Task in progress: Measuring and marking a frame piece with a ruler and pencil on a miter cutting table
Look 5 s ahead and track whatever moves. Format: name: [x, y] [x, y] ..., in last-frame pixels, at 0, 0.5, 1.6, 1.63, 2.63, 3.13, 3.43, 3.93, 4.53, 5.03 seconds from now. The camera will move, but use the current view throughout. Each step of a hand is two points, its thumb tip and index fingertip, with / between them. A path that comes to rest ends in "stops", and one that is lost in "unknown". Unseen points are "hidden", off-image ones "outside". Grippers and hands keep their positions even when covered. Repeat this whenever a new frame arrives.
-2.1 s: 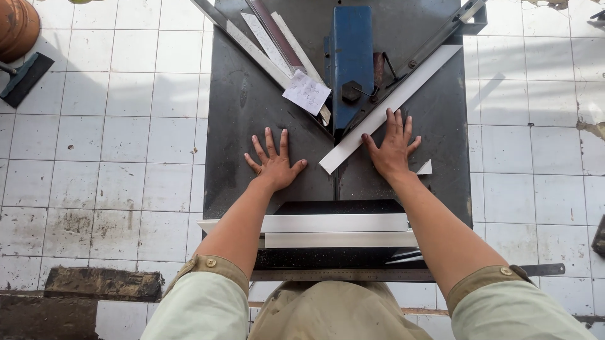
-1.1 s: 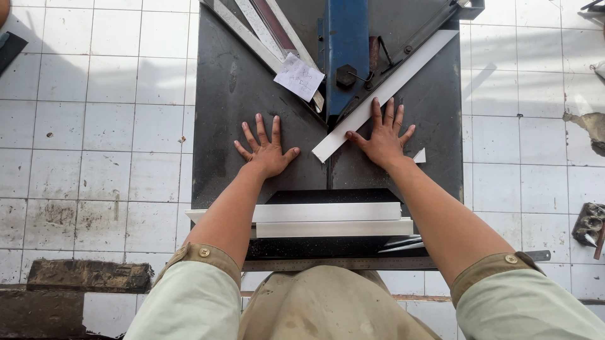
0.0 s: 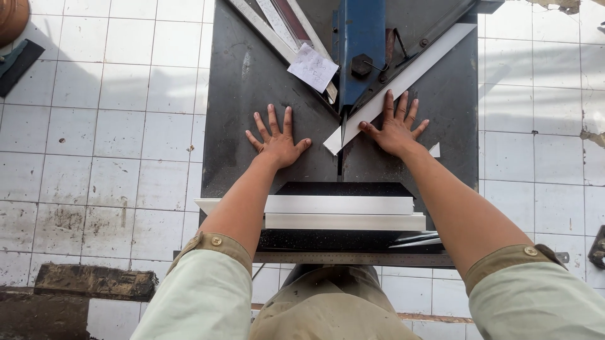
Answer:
white mitered frame strip: [402, 81] [403, 109] [403, 112] [404, 112] [401, 120] [401, 120] [398, 134] [404, 127] [403, 131] [406, 141]
white triangular offcut: [333, 143] [333, 143] [441, 172] [446, 170] [439, 176] stops
left hand: [309, 139]/[288, 108] [309, 166]/[288, 135] [456, 187]/[438, 172] [460, 184]/[444, 169] [287, 177]/[249, 147] [287, 175]/[249, 145] [286, 180]/[250, 151] stops
right hand: [361, 122]/[389, 92] [361, 149]/[389, 117] [354, 161]/[377, 127] [355, 161]/[378, 127] [358, 163]/[386, 131] [357, 162]/[385, 131] [353, 170]/[382, 141] [358, 167]/[386, 136] [374, 171]/[370, 149] [383, 170]/[379, 161]

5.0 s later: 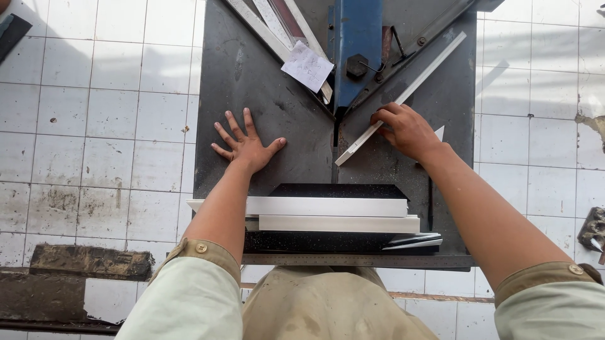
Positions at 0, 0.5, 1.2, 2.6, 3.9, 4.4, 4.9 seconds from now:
white mitered frame strip: [401, 99] [400, 90] [395, 83] [397, 50] [398, 81] [400, 83] [391, 77]
left hand: [285, 140]/[246, 109] [283, 139]/[244, 109] [284, 140]/[245, 110] [282, 109]/[243, 79] [284, 128]/[246, 98] stops
right hand: [378, 130]/[373, 120] [376, 113]/[379, 100] [366, 116]/[386, 92] [364, 86]/[386, 62] [359, 127]/[362, 110] [362, 121]/[359, 109] [366, 107]/[375, 87]

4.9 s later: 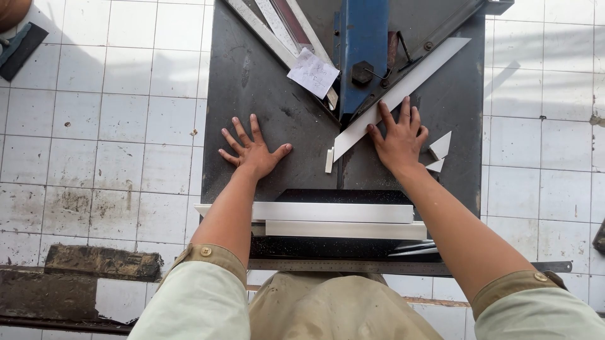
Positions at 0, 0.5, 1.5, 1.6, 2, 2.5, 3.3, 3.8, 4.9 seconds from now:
white mitered frame strip: [398, 93] [404, 87] [402, 87] [401, 87] [404, 69] [404, 73] [402, 96] [410, 101] [404, 85]
left hand: [290, 145]/[252, 115] [290, 146]/[252, 116] [290, 144]/[251, 113] [289, 143]/[251, 113] [290, 127]/[252, 97] [290, 129]/[252, 100] [290, 141]/[251, 111] stops
right hand: [372, 123]/[382, 103] [377, 117]/[392, 94] [372, 117]/[393, 92] [372, 117]/[393, 92] [375, 100]/[396, 75] [374, 104]/[394, 78] [368, 135]/[371, 115] [375, 137]/[378, 121] [377, 114]/[400, 88]

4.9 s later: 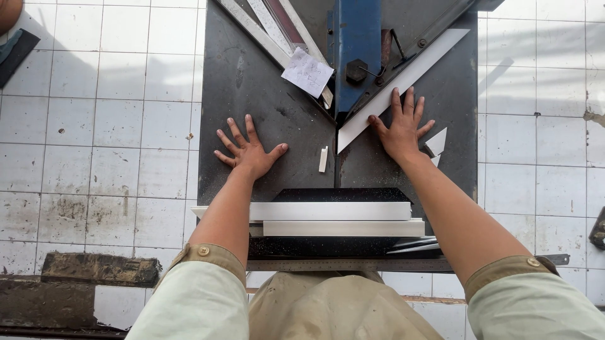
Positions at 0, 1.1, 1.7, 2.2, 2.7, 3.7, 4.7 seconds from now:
white mitered frame strip: [398, 87] [398, 77] [395, 71] [397, 87] [397, 93] [397, 85] [395, 86]
left hand: [286, 145]/[246, 116] [286, 135]/[247, 106] [284, 128]/[244, 101] [284, 145]/[245, 116] stops
right hand: [372, 116]/[394, 89] [370, 108]/[395, 81] [368, 101]/[393, 74] [370, 118]/[388, 88] [367, 129]/[368, 111] [370, 115]/[390, 93] [366, 116]/[390, 92]

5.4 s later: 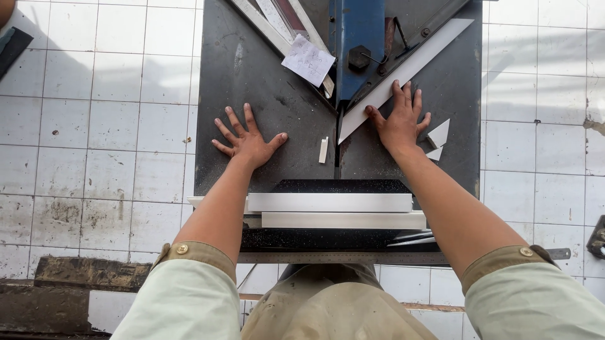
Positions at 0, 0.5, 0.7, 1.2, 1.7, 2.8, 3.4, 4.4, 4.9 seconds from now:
white mitered frame strip: [400, 76] [400, 84] [400, 96] [403, 106] [406, 111] [400, 95] [399, 94] [398, 95] [398, 66]
left hand: [286, 134]/[246, 106] [287, 140]/[248, 111] [286, 151]/[246, 121] [287, 154]/[246, 125] unknown
right hand: [370, 108]/[395, 83] [371, 114]/[396, 91] [370, 126]/[395, 102] [364, 143]/[364, 126] [364, 155]/[368, 142] [362, 139]/[378, 117] [362, 139]/[378, 119] [361, 137]/[376, 117] [363, 107]/[378, 87]

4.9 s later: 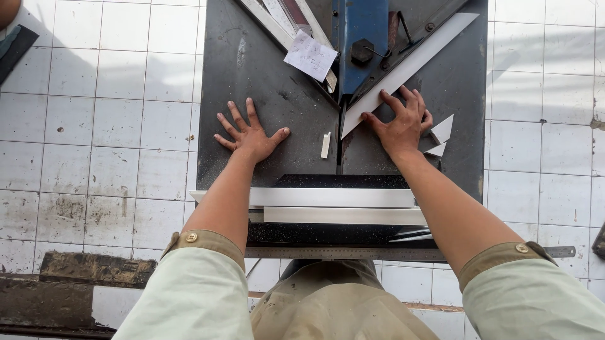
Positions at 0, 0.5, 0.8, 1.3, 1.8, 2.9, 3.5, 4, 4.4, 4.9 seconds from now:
white mitered frame strip: [404, 72] [406, 93] [404, 99] [403, 101] [403, 100] [404, 79] [405, 62] [402, 96] [403, 96] [408, 105]
handwritten paper note: [311, 56] [311, 56] [311, 56] [311, 56] [311, 56] [311, 56] [311, 56] [292, 143] [311, 71] [318, 76]
left hand: [289, 129]/[247, 100] [290, 147]/[249, 118] [288, 156]/[248, 125] [289, 157]/[249, 127] unknown
right hand: [367, 113]/[383, 93] [368, 132]/[383, 113] [366, 140]/[382, 120] [366, 140]/[382, 122] [365, 140]/[381, 121] [367, 121]/[383, 102] [370, 104]/[385, 85] [366, 137]/[382, 119] [366, 137]/[382, 119] [365, 151]/[376, 135]

